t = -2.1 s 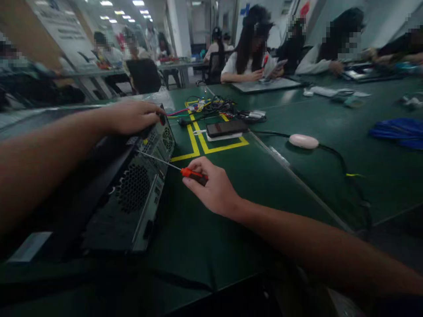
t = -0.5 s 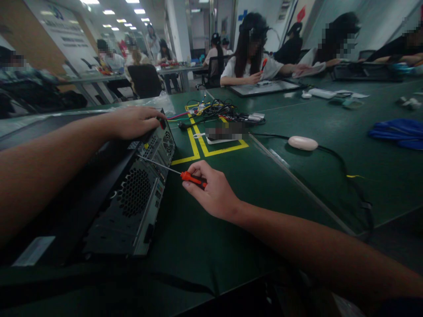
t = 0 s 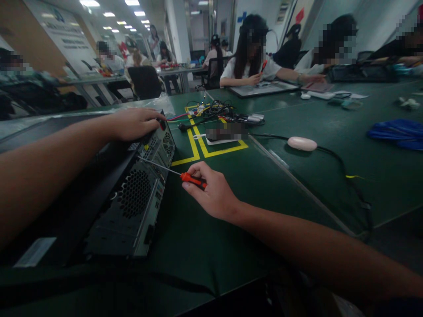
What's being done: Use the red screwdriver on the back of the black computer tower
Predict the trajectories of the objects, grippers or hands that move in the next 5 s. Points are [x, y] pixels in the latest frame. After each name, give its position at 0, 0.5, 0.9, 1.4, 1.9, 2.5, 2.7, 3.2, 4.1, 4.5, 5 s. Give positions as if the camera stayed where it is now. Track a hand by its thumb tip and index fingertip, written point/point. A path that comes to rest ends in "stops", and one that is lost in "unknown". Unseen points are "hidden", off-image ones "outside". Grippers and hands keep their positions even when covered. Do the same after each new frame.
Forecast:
left hand: [161, 121]/[166, 122] [161, 121]/[165, 122] [161, 121]/[165, 121] [161, 121]/[165, 122] [161, 121]/[166, 122] [161, 121]/[166, 123] [161, 121]/[167, 124] [161, 121]/[166, 122] [162, 122]/[165, 114] [165, 119]/[162, 110] [165, 116]/[164, 113]

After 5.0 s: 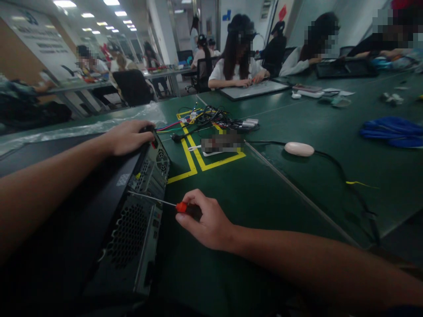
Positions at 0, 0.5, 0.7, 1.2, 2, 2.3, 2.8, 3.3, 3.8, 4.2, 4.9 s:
red and black screwdriver: [180, 207] [181, 208] [180, 207] [179, 214] [181, 208] [182, 208] [181, 205] [181, 204] [184, 201] stops
left hand: [156, 134]/[155, 128] [156, 137]/[157, 123] [157, 135]/[153, 124] [155, 136]/[151, 130] [157, 135]/[156, 129] [157, 136]/[157, 129] [156, 133]/[152, 128] [156, 136]/[156, 129] [162, 142]/[154, 133] [164, 138]/[156, 126] [163, 137]/[157, 126]
right hand: [176, 218]/[182, 208] [176, 218]/[182, 207] [176, 218]/[179, 211] [178, 230]/[179, 219] [178, 218]/[181, 211] [178, 217]/[181, 210] [176, 215]/[184, 209] [178, 214]/[184, 204] [181, 213]/[187, 202] [186, 210]/[187, 201] [185, 208]/[186, 201]

